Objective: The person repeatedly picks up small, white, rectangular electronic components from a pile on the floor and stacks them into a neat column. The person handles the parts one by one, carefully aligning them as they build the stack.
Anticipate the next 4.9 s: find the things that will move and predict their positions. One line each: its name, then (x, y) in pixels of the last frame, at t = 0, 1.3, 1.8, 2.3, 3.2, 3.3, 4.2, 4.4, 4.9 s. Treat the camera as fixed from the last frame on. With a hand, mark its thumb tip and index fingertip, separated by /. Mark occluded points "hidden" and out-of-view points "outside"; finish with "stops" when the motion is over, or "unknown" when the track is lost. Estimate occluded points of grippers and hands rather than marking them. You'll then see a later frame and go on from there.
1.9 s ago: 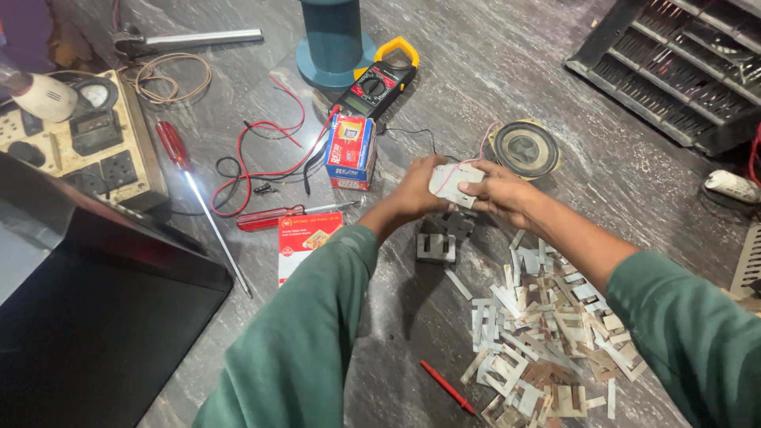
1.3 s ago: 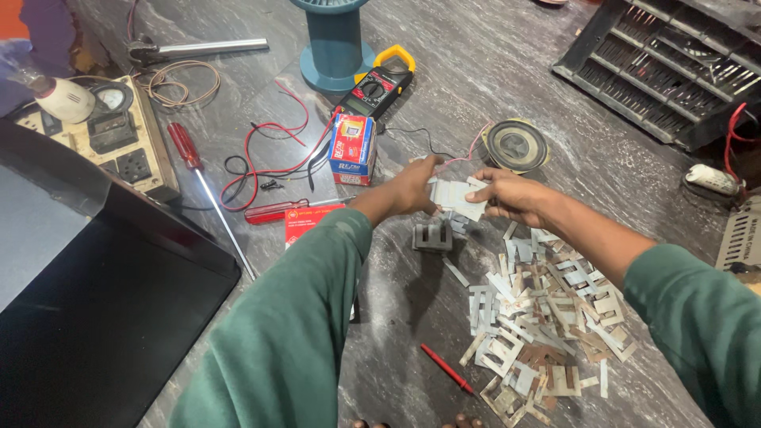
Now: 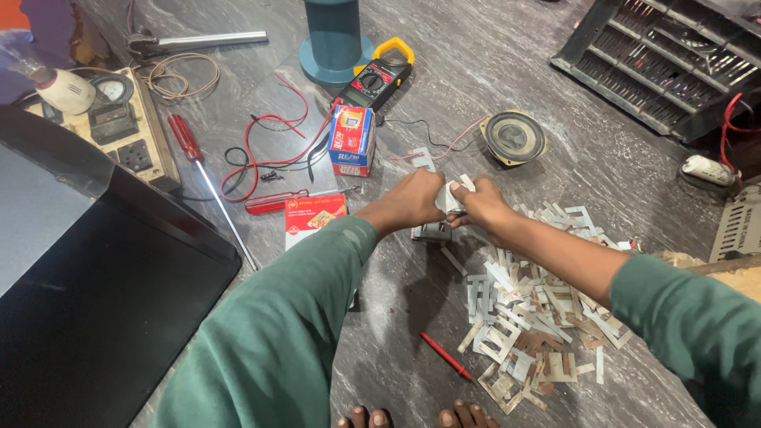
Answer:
bunch of E-shaped metal laminations: (455, 196) (450, 198) (440, 196) (437, 204) (431, 171) (432, 170) (429, 177) (428, 177) (433, 182)
left hand: (448, 217)/(436, 190) (441, 219)/(435, 194) (433, 214)/(424, 193) (439, 224)/(442, 193) (430, 191)/(423, 159) (431, 188)/(428, 162) (426, 194)/(424, 165) (424, 194)/(424, 168) (426, 198)/(430, 168)
right hand: (451, 182)/(453, 188) (444, 184)/(458, 184) (440, 219)/(429, 177) (448, 223)/(440, 191) (432, 198)/(434, 170) (430, 191)/(431, 164) (423, 192)/(421, 167) (427, 196)/(421, 155) (436, 198)/(429, 152)

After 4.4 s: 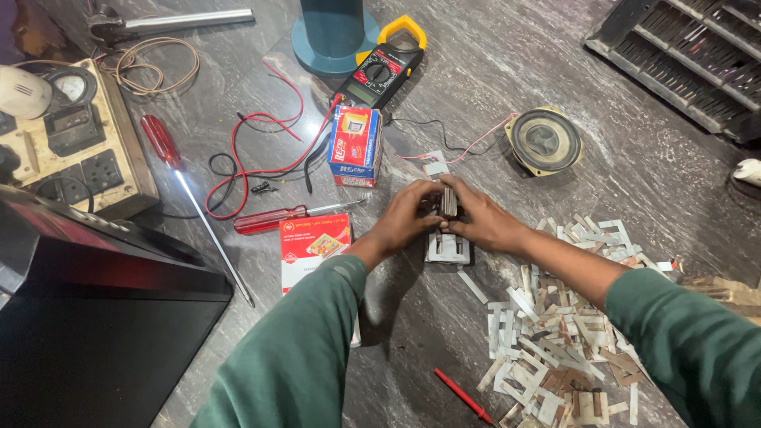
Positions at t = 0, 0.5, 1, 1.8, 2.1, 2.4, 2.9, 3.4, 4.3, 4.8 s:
bunch of E-shaped metal laminations: (448, 202) (453, 206) (449, 208) (463, 196) (469, 199) (465, 204) (460, 208) (470, 217) (509, 226) (506, 227)
left hand: (443, 221)/(443, 189) (445, 224)/(449, 188) (453, 224)/(454, 192) (448, 209)/(447, 192) (450, 214)/(447, 198) (457, 231)/(447, 206) (464, 227)/(454, 218) (468, 224)/(458, 220) (455, 257)/(446, 244) (459, 268)/(449, 251)
right hand: (447, 226)/(440, 176) (457, 228)/(449, 170) (439, 187)/(447, 169) (452, 197)/(451, 202) (459, 201)/(459, 197) (466, 221)/(455, 182) (462, 201)/(450, 190) (482, 207)/(465, 198) (518, 215)/(505, 204) (514, 217)/(502, 206)

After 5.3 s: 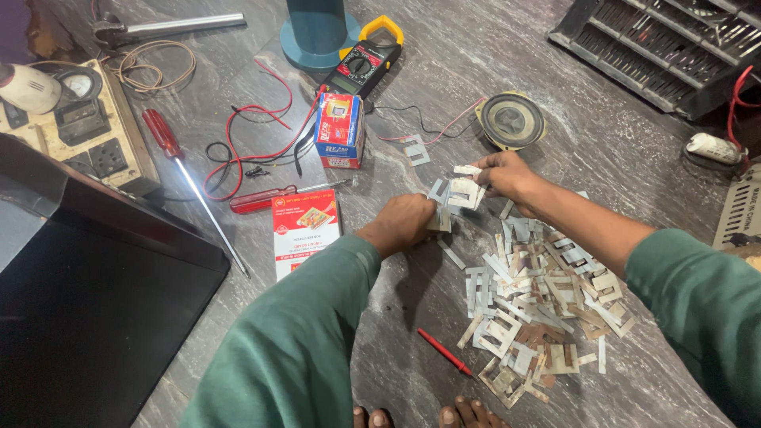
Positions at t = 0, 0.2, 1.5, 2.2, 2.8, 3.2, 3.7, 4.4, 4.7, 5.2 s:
bunch of E-shaped metal laminations: (466, 188) (458, 193) (422, 202) (423, 212) (423, 216) (422, 216) hidden hidden hidden hidden
stack of E-shaped metal laminations: (439, 221) (439, 221) hidden (420, 227) (423, 223) (422, 222) stops
left hand: (430, 233)/(424, 215) (427, 234)/(426, 209) (425, 249)/(407, 184) (413, 232)/(410, 200) (417, 236)/(411, 197) (413, 232)/(407, 207) (415, 232)/(409, 206) (402, 216)/(405, 213) (403, 212)/(408, 210) (410, 216)/(408, 209)
right hand: (470, 177)/(461, 171) (458, 181)/(448, 177) (420, 211)/(410, 177) (424, 240)/(439, 197) (442, 232)/(425, 200) (437, 236)/(429, 206) (436, 235)/(436, 207) (443, 227)/(439, 225) (435, 220)/(433, 218) (428, 219)/(427, 224)

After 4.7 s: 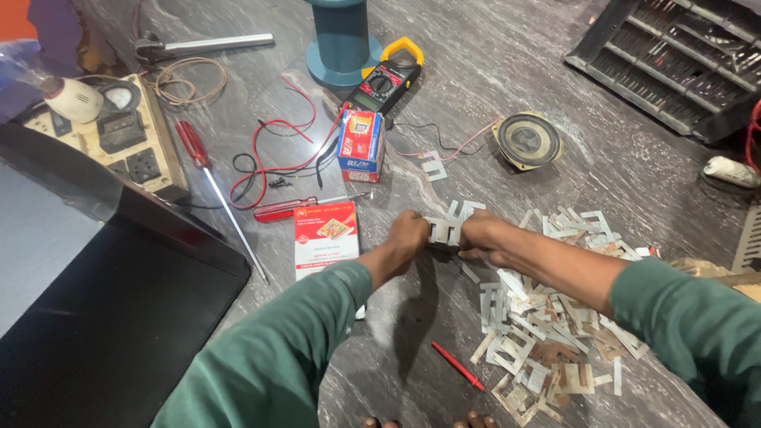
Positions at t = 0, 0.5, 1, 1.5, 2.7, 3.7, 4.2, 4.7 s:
left hand: (421, 226)/(426, 224) (428, 230)/(425, 223) (423, 245)/(401, 205) (412, 236)/(413, 209) (414, 227)/(409, 216) (461, 239)/(430, 213) (458, 243)/(429, 210) (456, 245)/(432, 212)
right hand: (453, 235)/(451, 232) (447, 233)/(444, 239) (466, 235)/(427, 211) (452, 247)/(417, 225) (440, 240)/(414, 221) (475, 235)/(472, 200) (490, 218)/(463, 188) (485, 226)/(447, 206)

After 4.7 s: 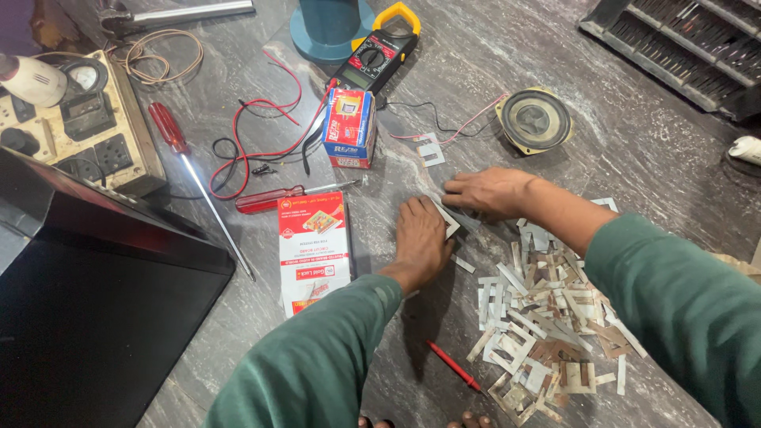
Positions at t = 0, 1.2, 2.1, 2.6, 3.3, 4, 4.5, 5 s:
stack of E-shaped metal laminations: hidden (434, 219) (428, 220) (410, 219) (411, 218) (408, 216) (417, 218) (418, 216)
handful of grey metal laminations: hidden (471, 209) (435, 211) (411, 212) (409, 213) (408, 211) (418, 213) hidden
left hand: (451, 241)/(426, 205) (439, 237)/(418, 204) (423, 243)/(424, 175) (408, 244)/(403, 174) (409, 239)/(411, 187) (401, 239)/(409, 188) (408, 250)/(406, 180) (454, 234)/(449, 158)
right hand: (484, 220)/(443, 199) (480, 237)/(468, 188) (441, 241)/(460, 202) (417, 239)/(430, 202) (412, 238)/(418, 196) (419, 241)/(420, 195) (442, 249)/(450, 183) (585, 253)/(571, 232)

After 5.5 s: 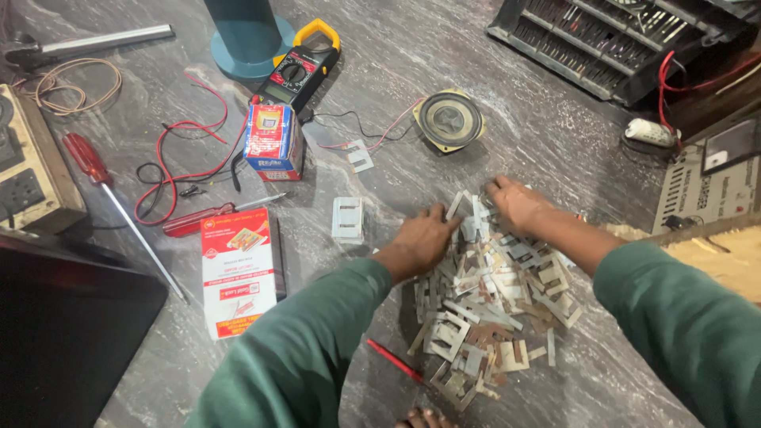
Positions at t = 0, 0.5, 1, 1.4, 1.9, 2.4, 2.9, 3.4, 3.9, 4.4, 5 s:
grey E-shaped metal lamination: hidden hidden hidden (455, 210) (443, 209) (431, 205) (417, 188) (403, 204) (402, 199) (411, 204) (402, 200)
rust-stained white E-shaped lamination: hidden hidden hidden hidden (479, 224) (500, 185) (431, 191) (416, 197) (419, 198) (423, 199) (413, 197)
left hand: (440, 240)/(461, 215) (454, 239)/(463, 215) (453, 238)/(448, 229) (432, 210)/(426, 190) (431, 218)/(425, 203) (424, 215)/(420, 205) (399, 186)/(406, 178) (402, 188)/(405, 185) (389, 181)/(397, 178) (404, 183)/(408, 178) (392, 185)/(393, 181)
right hand: (502, 216)/(488, 186) (502, 212)/(499, 181) (509, 216)/(497, 202) (489, 198)/(493, 198) (471, 216)/(483, 209) (504, 173)/(503, 175) (431, 174)/(436, 168) (407, 175)/(401, 166) (410, 176)/(403, 169) (413, 180)/(412, 175) (419, 181)/(415, 171)

